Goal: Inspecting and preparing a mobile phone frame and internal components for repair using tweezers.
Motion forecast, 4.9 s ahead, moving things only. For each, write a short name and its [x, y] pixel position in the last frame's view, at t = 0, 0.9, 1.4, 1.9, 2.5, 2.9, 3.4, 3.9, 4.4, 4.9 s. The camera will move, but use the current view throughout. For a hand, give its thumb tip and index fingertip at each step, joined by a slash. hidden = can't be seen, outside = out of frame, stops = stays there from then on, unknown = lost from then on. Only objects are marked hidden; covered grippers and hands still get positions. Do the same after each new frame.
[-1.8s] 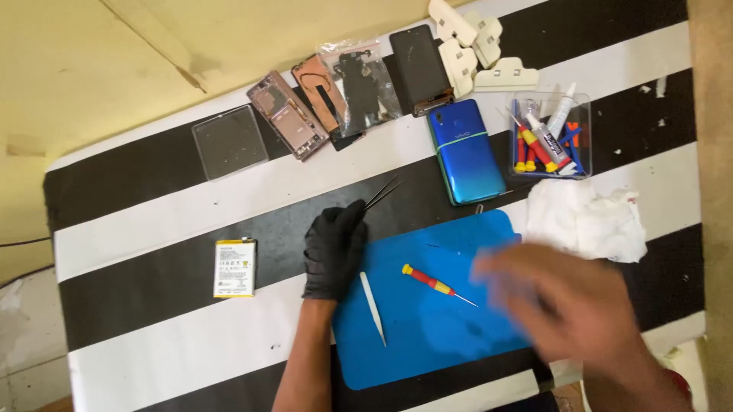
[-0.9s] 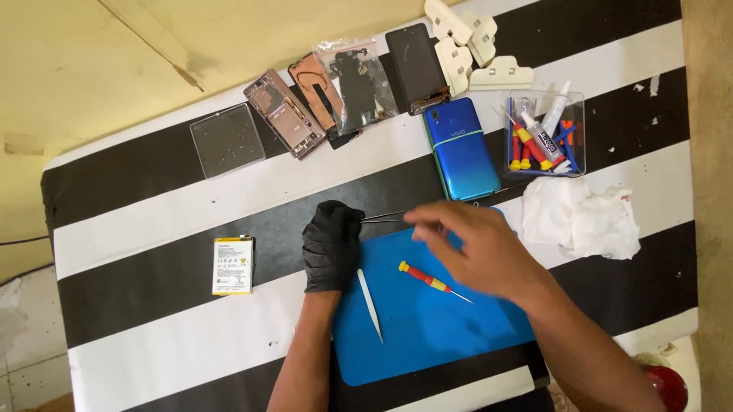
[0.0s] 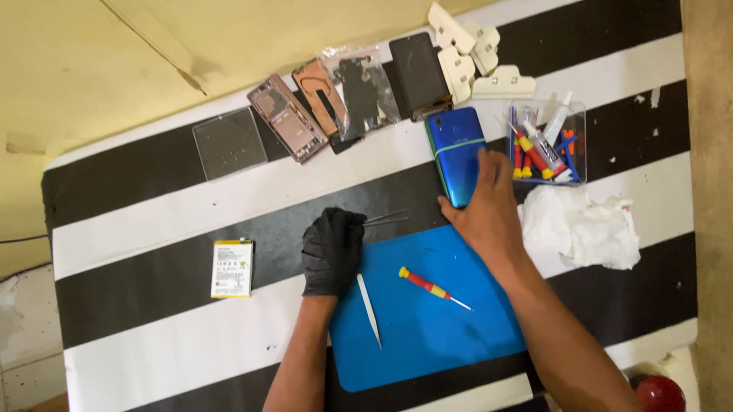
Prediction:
rubber-banded stack of phones: [460, 157] [489, 136] [497, 131] [492, 128] [491, 132] [457, 101] [423, 81] [425, 44] [417, 49] [400, 49]
right hand: [444, 197]/[481, 147] [491, 166]/[509, 138] [488, 163]/[519, 130] [481, 163]/[516, 132] [499, 157]/[523, 142] [479, 112]/[477, 114] [443, 90]/[444, 97] [432, 76]/[450, 50] [422, 81]/[443, 54] [407, 78]/[427, 59]

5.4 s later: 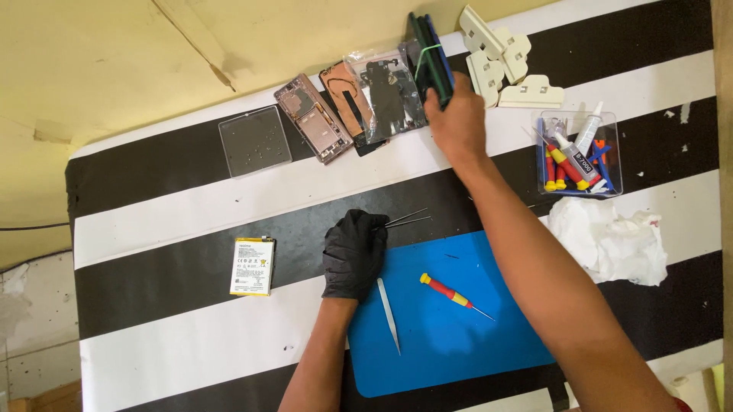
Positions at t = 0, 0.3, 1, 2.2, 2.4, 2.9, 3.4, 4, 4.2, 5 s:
rubber-banded stack of phones: [429, 58] [456, 57] [452, 54] [455, 65] [455, 65] [455, 65] [472, 105] [388, 256] [404, 250] [480, 161]
long metal tweezers: [403, 220] [402, 219] [401, 218] [407, 235] stops
left hand: [379, 229]/[380, 220] [381, 229]/[381, 221] [380, 229]/[379, 221] [379, 235]/[379, 231] [380, 232]/[380, 229] [389, 235]/[393, 227] [391, 226]/[377, 192] [377, 239]/[385, 223] [384, 232]/[383, 212] [350, 154]/[331, 122]
right hand: [431, 88]/[446, 78] [461, 82]/[479, 68] [448, 91]/[482, 66] [350, 407]/[378, 406] [441, 354]/[439, 344] [449, 107]/[497, 70] [482, 129]/[506, 128] [424, 264]/[407, 267] [440, 256]/[416, 248] [489, 182]/[503, 170]

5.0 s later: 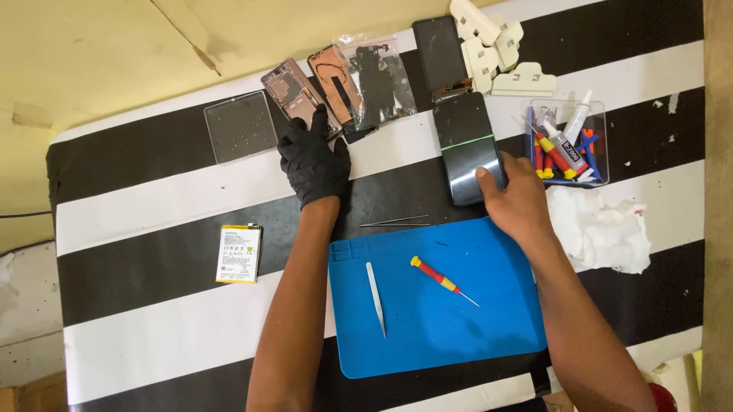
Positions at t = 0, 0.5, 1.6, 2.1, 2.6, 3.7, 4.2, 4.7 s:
pink metal phone frame: [300, 102] [305, 117] [298, 124] [305, 126] [306, 127] [304, 129] [396, 150] [407, 246]
copper-backed display panel: [340, 92] [342, 110] [340, 123] [346, 123] [357, 118] [337, 116] stops
left hand: [340, 142]/[320, 109] [343, 152]/[322, 135] [306, 156]/[273, 125] [311, 163]/[287, 134] [302, 165]/[290, 135] [302, 172]/[285, 141] [351, 162]/[347, 133] [373, 222]/[406, 216]
right hand: [478, 171]/[492, 158] [484, 173]/[492, 156] [371, 157]/[376, 142] [366, 138]/[373, 132] [374, 129]/[379, 128] [319, 150]/[331, 135] [421, 183]/[420, 156] [435, 275]/[429, 243]

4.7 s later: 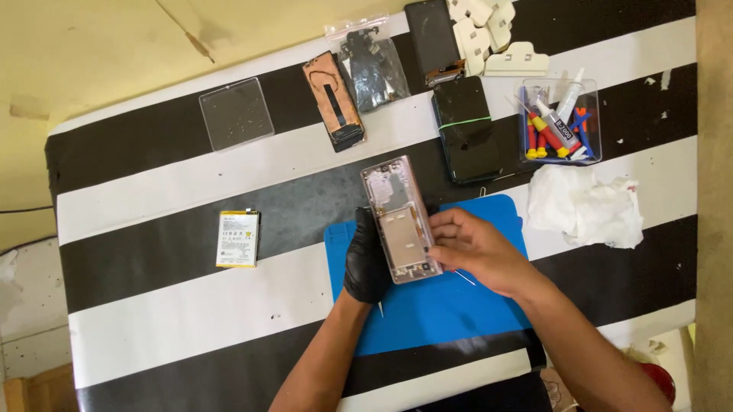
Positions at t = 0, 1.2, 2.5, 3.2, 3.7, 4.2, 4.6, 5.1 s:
pink metal phone frame: [401, 220] [371, 209] [376, 206] [381, 210] stops
clear zip bag of phone parts: [371, 64] [367, 59] [474, 180] [487, 183] [467, 188] [464, 185] [458, 186] [465, 187]
left hand: [370, 203]/[402, 197] [341, 209]/[376, 191] [344, 192]/[373, 190] [339, 196]/[376, 185] [349, 199]/[390, 193] [352, 201]/[389, 198] [353, 182]/[385, 187] [341, 184]/[387, 183]
right hand: [431, 251]/[425, 222] [369, 85]/[378, 73] [464, 203]/[469, 179] [465, 199]/[492, 148] [453, 202]/[467, 166] [448, 201]/[460, 171] [447, 205]/[455, 181] [451, 203]/[464, 174]

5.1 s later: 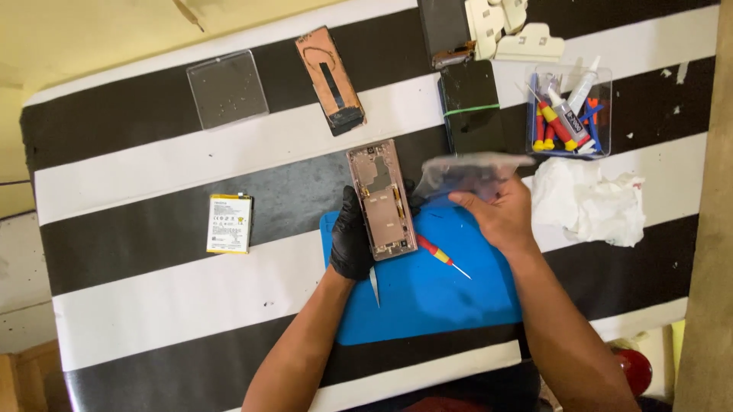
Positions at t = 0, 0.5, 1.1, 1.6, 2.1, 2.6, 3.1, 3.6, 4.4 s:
pink metal phone frame: [383, 199] [388, 210] [393, 211] [390, 207] [382, 204] [312, 197] [314, 192] [317, 197] [339, 201]
clear zip bag of phone parts: [470, 179] [473, 138] [406, 111] [413, 122] stops
clear square tray with screws: [227, 89] [227, 89] [227, 89] [227, 89] [227, 89] [227, 89] [227, 89] [241, 90] [302, 175]
left hand: [340, 170]/[387, 169] [353, 192]/[408, 186] [366, 197]/[417, 196] [386, 202]/[387, 184] [385, 190]/[382, 172] [280, 199]/[292, 185] [288, 195]/[287, 182] [309, 184]/[305, 166] [317, 196]/[320, 176]
right hand: [453, 194]/[469, 164] [465, 149]/[497, 123] [407, 127]/[427, 102] [419, 203]/[413, 201] [428, 192]/[424, 187] [309, 165]/[274, 106] [269, 141]/[262, 117] [279, 124]/[283, 119] [364, 196]/[362, 186]

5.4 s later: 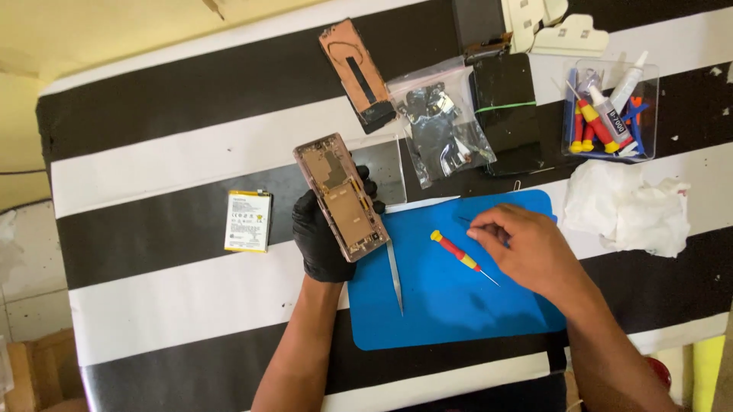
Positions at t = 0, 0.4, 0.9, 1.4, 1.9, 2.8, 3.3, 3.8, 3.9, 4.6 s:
long metal tweezers: [419, 204] [419, 204] [451, 179] [421, 174] [405, 180] [402, 177] [404, 176] stops
pink metal phone frame: [341, 198] [351, 196] [362, 196] [361, 189] [372, 190] stops
left hand: [330, 183]/[341, 162] [326, 188]/[360, 172] [347, 186]/[365, 164] [345, 176]/[366, 159] [362, 171]/[384, 170] [361, 172]/[388, 172] [371, 171]/[399, 175] [366, 171]/[389, 166] [367, 170]/[387, 167] [376, 176]/[387, 160]
right hand: [475, 233]/[473, 226] [442, 220]/[441, 207] [454, 191]/[454, 179] [412, 186]/[412, 167] [403, 183]/[402, 173] [399, 176]/[400, 172] [402, 173]/[401, 174] [403, 171]/[402, 175] [403, 171]/[403, 174] [408, 167]/[407, 175]

